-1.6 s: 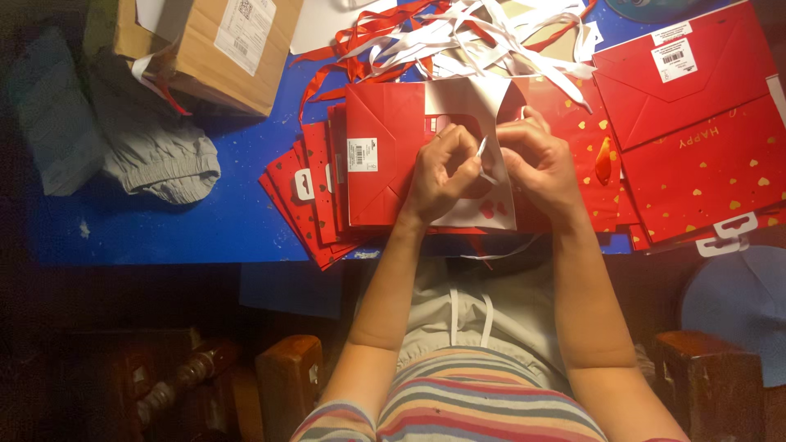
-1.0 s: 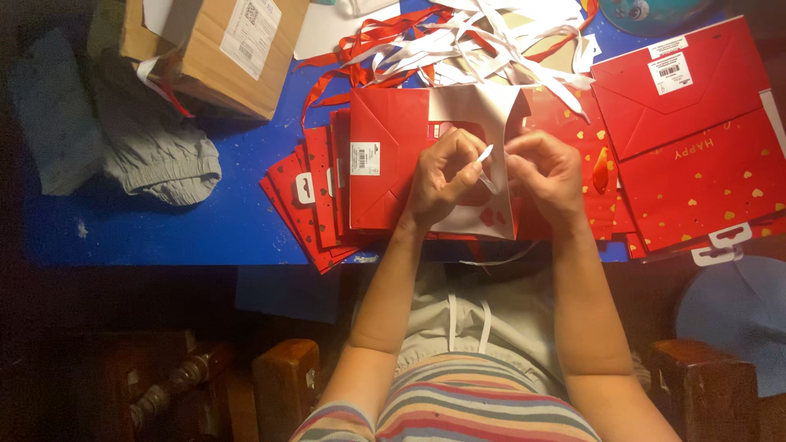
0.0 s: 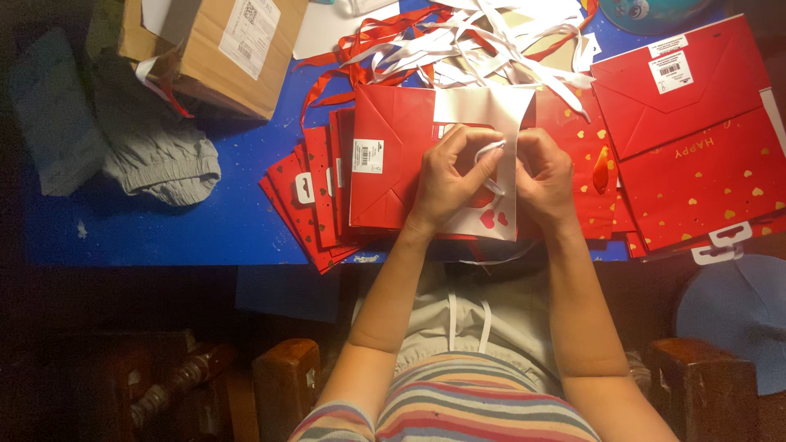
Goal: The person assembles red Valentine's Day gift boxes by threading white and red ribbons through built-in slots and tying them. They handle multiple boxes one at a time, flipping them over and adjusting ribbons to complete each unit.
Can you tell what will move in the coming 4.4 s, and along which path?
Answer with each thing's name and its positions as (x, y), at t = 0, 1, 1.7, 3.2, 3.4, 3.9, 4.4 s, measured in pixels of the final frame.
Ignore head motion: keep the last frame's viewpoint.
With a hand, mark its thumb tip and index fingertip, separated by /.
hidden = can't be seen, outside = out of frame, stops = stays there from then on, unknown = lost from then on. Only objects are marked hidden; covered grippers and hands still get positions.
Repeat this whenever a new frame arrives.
white ribbon handle: (481, 162) (479, 172) (477, 155) (477, 162) (477, 162) (469, 181) (485, 189)

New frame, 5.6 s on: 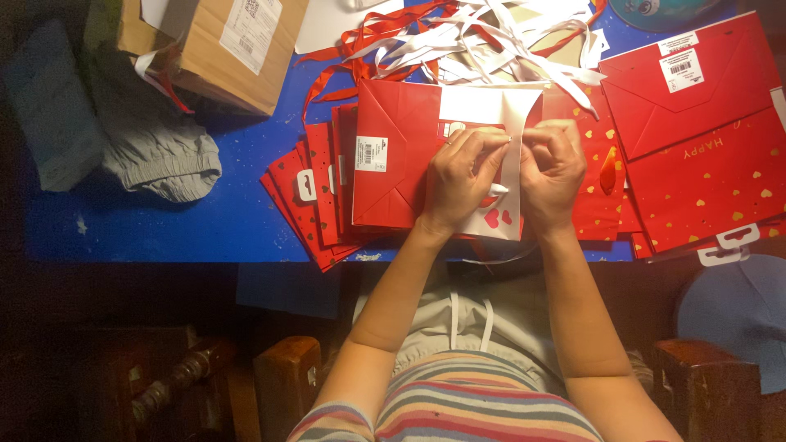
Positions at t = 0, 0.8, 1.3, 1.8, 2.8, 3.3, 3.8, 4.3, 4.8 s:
red and white "Packed with Love" gift bag: (441, 156) (441, 155) (440, 155) (440, 155) (442, 155) (446, 142) (428, 135) stops
white ribbon handle: (494, 187) (498, 187) (494, 186) (494, 186) (483, 169) (444, 135) (418, 128) (427, 125) (434, 130)
left hand: (506, 149)/(503, 137) (512, 152)/(516, 131) (500, 142)/(497, 135) (505, 143)/(504, 133) (442, 133)/(436, 114) (518, 182)/(512, 167) (494, 138)/(481, 137) (492, 148)/(492, 138) (496, 151)/(495, 139)
right hand: (516, 144)/(518, 138) (520, 143)/(522, 138) (514, 144)/(518, 135) (518, 144)/(520, 135) (529, 142)/(537, 137) (537, 136)/(543, 127) (516, 154)/(507, 135) (504, 153)/(504, 136) (509, 150)/(509, 140)

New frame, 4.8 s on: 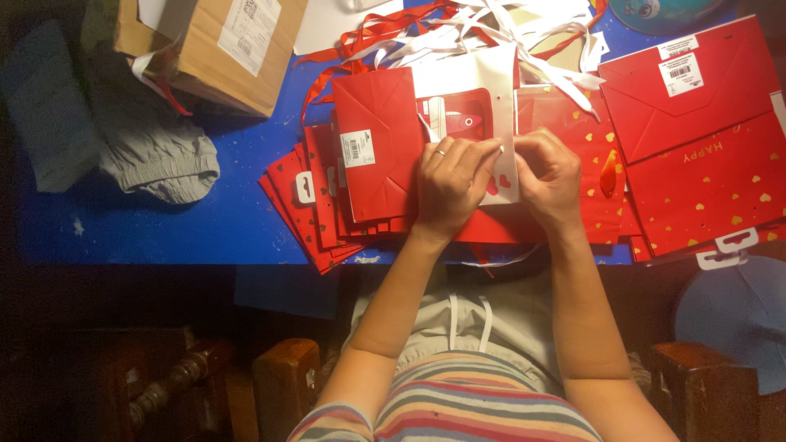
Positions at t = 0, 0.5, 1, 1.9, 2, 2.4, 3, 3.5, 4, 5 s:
white ribbon handle: (435, 133) (438, 128) (535, 143) (553, 150) (553, 150) (546, 158) (553, 152) (560, 167) (546, 180) (557, 180)
right hand: (510, 153)/(509, 143) (518, 146)/(518, 135) (530, 144)/(533, 141) (531, 146)/(536, 142) (532, 146)/(538, 138) (524, 151)/(527, 144) (520, 150)/(525, 134) (527, 146)/(529, 142) (521, 152)/(524, 146) (530, 144)/(535, 139)

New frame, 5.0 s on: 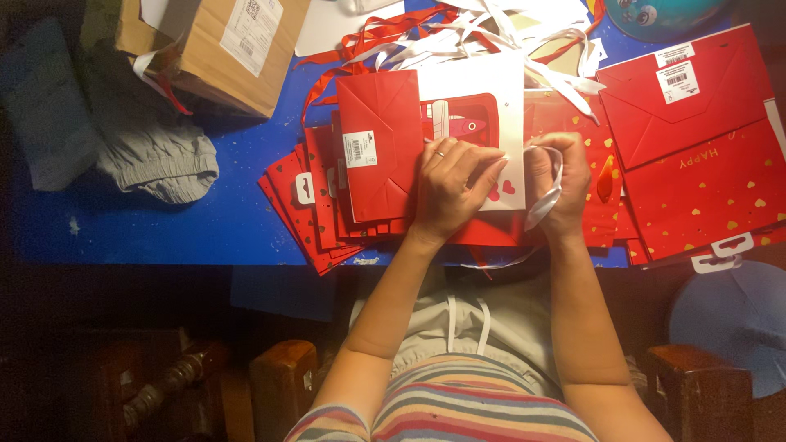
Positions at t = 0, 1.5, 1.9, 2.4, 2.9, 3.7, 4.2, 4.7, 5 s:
white ribbon handle: (555, 184) (536, 206) (561, 203) (535, 222) stops
right hand: (528, 149)/(534, 144) (512, 170)/(510, 155) (562, 165)/(520, 153) (510, 168)/(508, 157) (512, 163)/(516, 149) (513, 167)/(516, 151) (519, 159)/(520, 149) (520, 155)/(521, 150) (511, 164)/(514, 146)

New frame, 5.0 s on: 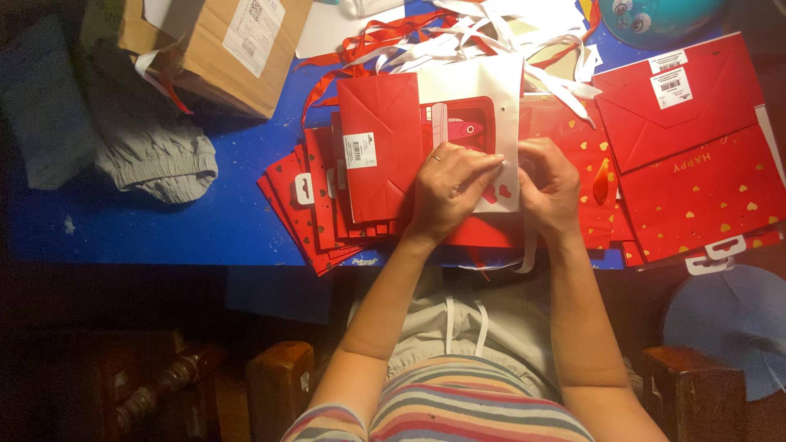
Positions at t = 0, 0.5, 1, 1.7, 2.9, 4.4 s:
left hand: (496, 170)/(498, 156) (499, 169)/(499, 154) (498, 167)/(496, 157) (499, 174)/(507, 156) (493, 176)/(505, 160) (487, 174)/(486, 135)
right hand: (509, 166)/(512, 149) (514, 165)/(513, 157) (514, 162)/(515, 155) (518, 163)/(513, 149) (518, 171)/(510, 155) (514, 26)/(507, 27)

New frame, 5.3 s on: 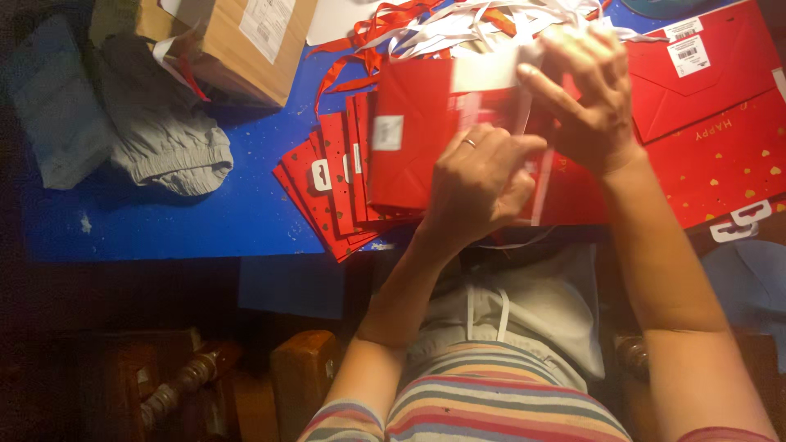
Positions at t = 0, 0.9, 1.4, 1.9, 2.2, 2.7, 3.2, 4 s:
red and white "Packed with Love" gift bag: (457, 133) (472, 110) (468, 111) (462, 116) (464, 115) (461, 118) (473, 114) (457, 114)
white ribbon handle: hidden (537, 113) (531, 125) (527, 118) (523, 111) (522, 117) (529, 121) (520, 115)
left hand: (519, 170)/(533, 148) (555, 127)/(532, 89) (534, 130)/(523, 124) (525, 145)/(512, 139) (536, 118)/(520, 101) (527, 116)/(519, 116) (536, 123)/(530, 118) (523, 118)/(517, 113)
right hand: (533, 88)/(534, 72) (560, 137)/(558, 116) (556, 120)/(554, 104) (528, 109)/(530, 86) (540, 107)/(542, 99) (560, 102)/(561, 104) (574, 99)/(571, 104) (554, 101)/(558, 87)

